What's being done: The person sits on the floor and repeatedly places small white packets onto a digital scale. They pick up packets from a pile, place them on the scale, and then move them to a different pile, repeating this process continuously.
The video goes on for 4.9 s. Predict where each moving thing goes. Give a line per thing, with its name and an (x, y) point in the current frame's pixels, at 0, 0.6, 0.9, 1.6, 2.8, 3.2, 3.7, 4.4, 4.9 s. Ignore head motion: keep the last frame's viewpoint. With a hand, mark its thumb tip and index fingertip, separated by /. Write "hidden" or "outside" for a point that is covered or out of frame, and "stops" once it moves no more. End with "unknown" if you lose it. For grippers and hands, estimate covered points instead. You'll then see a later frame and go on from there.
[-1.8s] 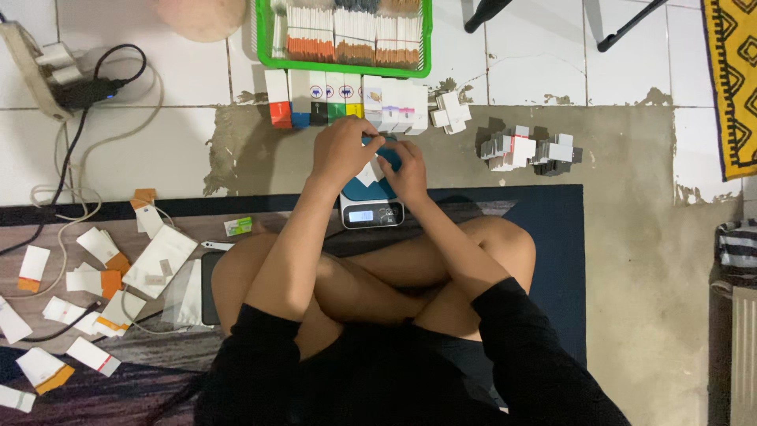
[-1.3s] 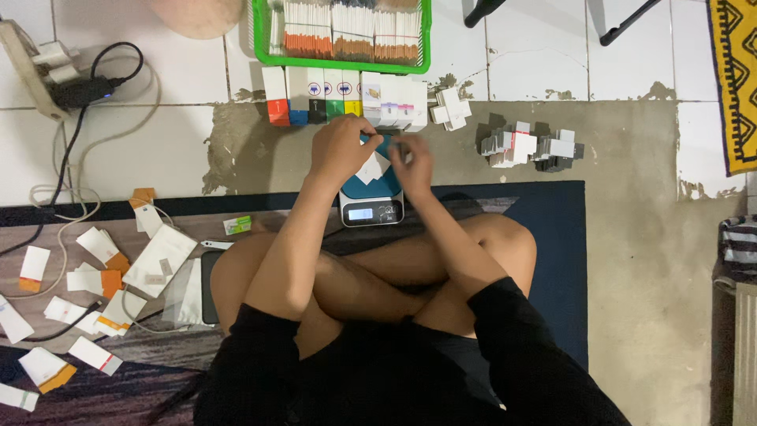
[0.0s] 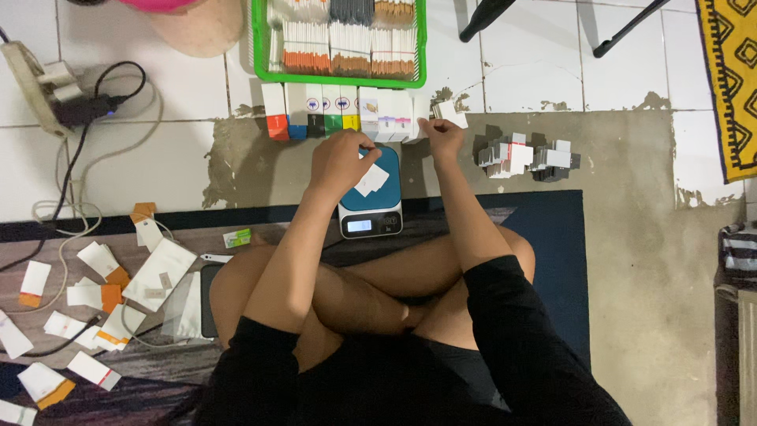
right hand: (423, 120)/(427, 125) (427, 120)/(427, 122) (432, 122)/(432, 122) (373, 163)/(379, 157) (429, 117)/(430, 116) (434, 120)/(436, 119) (436, 120)/(436, 130) (377, 167)/(380, 159) (356, 189)/(373, 154)

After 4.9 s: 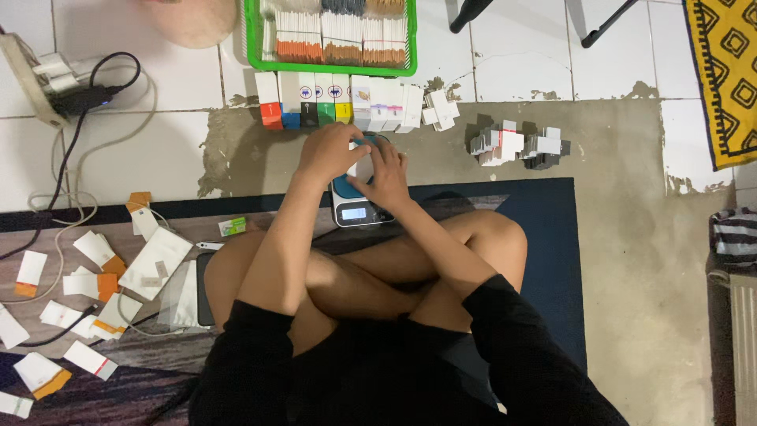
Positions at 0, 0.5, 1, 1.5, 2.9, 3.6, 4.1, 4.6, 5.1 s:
stack of white packets: (361, 167) (342, 194) (370, 179) (376, 178) (384, 166) (379, 170) (389, 153) (464, 102) (446, 102)
left hand: (365, 145)/(360, 137) (358, 155)/(352, 144) (368, 183)/(364, 166) (355, 179)/(355, 171) (359, 161)/(357, 154) (376, 168)/(369, 166) (379, 150)/(374, 154) (397, 129)/(387, 116) (398, 132)/(393, 113)
right hand: (348, 177)/(363, 142) (342, 205)/(337, 180) (374, 179)/(371, 173) (382, 178)/(379, 171) (390, 167)/(386, 162) (378, 170)/(379, 166) (398, 157)/(397, 152) (478, 103)/(481, 97) (457, 105)/(459, 99)

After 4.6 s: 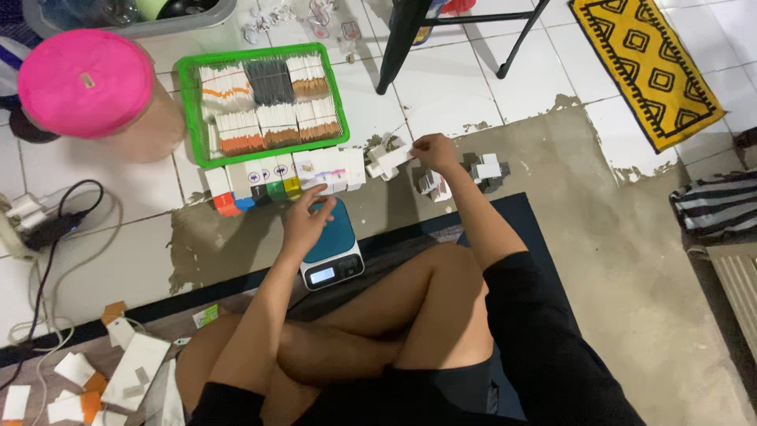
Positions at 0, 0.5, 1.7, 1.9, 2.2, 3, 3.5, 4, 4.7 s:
stack of white packets: (394, 159) (379, 164) stops
stack of white packets: hidden hidden hidden (353, 160) (325, 210) (314, 231) stops
left hand: (333, 199)/(325, 188) (335, 200)/(329, 185) (330, 198)/(328, 189) (322, 193)/(318, 184) (307, 186)/(306, 178) (305, 186)/(304, 177) (301, 187)/(302, 177) (307, 187)/(307, 179) (308, 188)/(306, 180)
right hand: (413, 153)/(414, 147) (399, 156)/(399, 151) (360, 162)/(363, 159) (364, 165)/(367, 167) (334, 208)/(339, 203) (327, 224)/(323, 216) (367, 165)/(365, 166) (352, 171)/(363, 173) (358, 169)/(362, 172)

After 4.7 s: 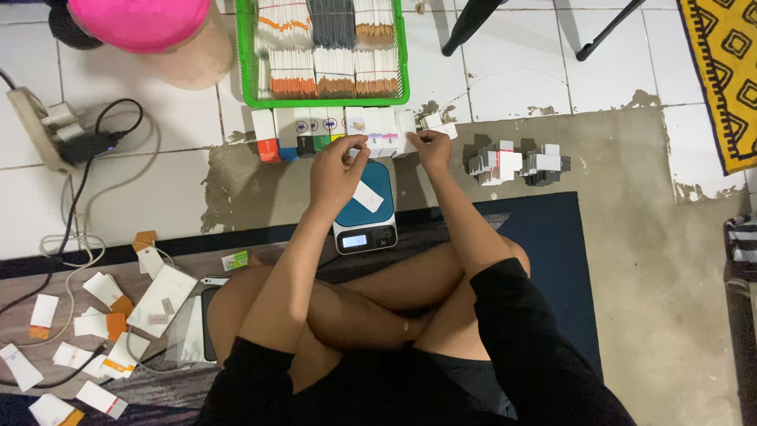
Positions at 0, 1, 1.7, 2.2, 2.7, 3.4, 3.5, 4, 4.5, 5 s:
left hand: (367, 150)/(366, 141) (368, 152)/(367, 143) (366, 152)/(366, 143) (366, 153)/(365, 149) (367, 152)/(366, 148) (369, 153)/(367, 148) (369, 154)/(368, 148) (369, 152)/(368, 147) (372, 160)/(373, 158) (359, 187)/(364, 175)
right hand: (409, 135)/(413, 140) (361, 196)/(370, 184) (393, 167)/(395, 165) (401, 158)/(402, 158) (407, 138)/(417, 138) (416, 136)/(418, 135) (418, 135)/(421, 134) (367, 190)/(375, 189) (373, 189)/(379, 175) (368, 201)/(374, 180)

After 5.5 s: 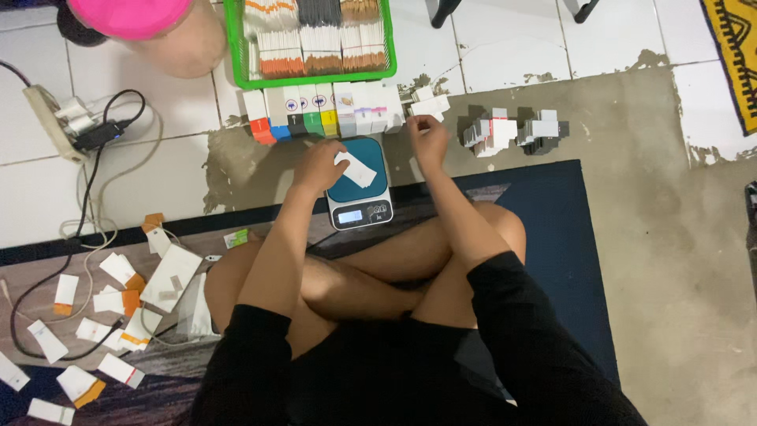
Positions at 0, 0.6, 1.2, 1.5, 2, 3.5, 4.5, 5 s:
left hand: (346, 159)/(344, 150) (355, 149)/(352, 138) (354, 151)/(350, 143) (354, 151)/(348, 143) (354, 153)/(348, 144) (353, 155)/(346, 147) (337, 164)/(348, 148) (343, 182)/(349, 151)
right hand: (412, 119)/(413, 121) (400, 111)/(406, 111) (403, 109)/(407, 109) (406, 109)/(408, 108) (401, 113)/(402, 109) (413, 113)/(412, 114) (367, 164)/(363, 154) (364, 175)/(363, 156)

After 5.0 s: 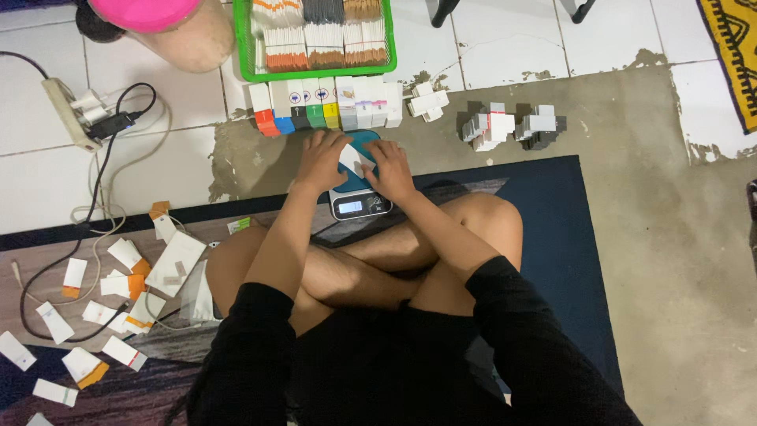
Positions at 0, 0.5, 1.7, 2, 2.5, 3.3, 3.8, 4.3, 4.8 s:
stack of white packets: (356, 162) (356, 181) (354, 167) (355, 167) (357, 152) (353, 155) (357, 145) (429, 99) (425, 92)
left hand: (344, 171)/(350, 141) (352, 198)/(362, 146) (339, 171)/(339, 167) (340, 172)/(339, 166) (342, 152)/(341, 149) (354, 154)/(350, 160) (353, 142)/(352, 143) (348, 126)/(341, 110) (351, 129)/(345, 114)
right hand: (364, 164)/(362, 146) (356, 196)/(355, 166) (368, 167)/(365, 161) (368, 167)/(364, 161) (369, 153)/(368, 151) (366, 155)/(367, 151) (374, 150)/(375, 145) (438, 116)/(441, 117) (420, 108)/(421, 108)

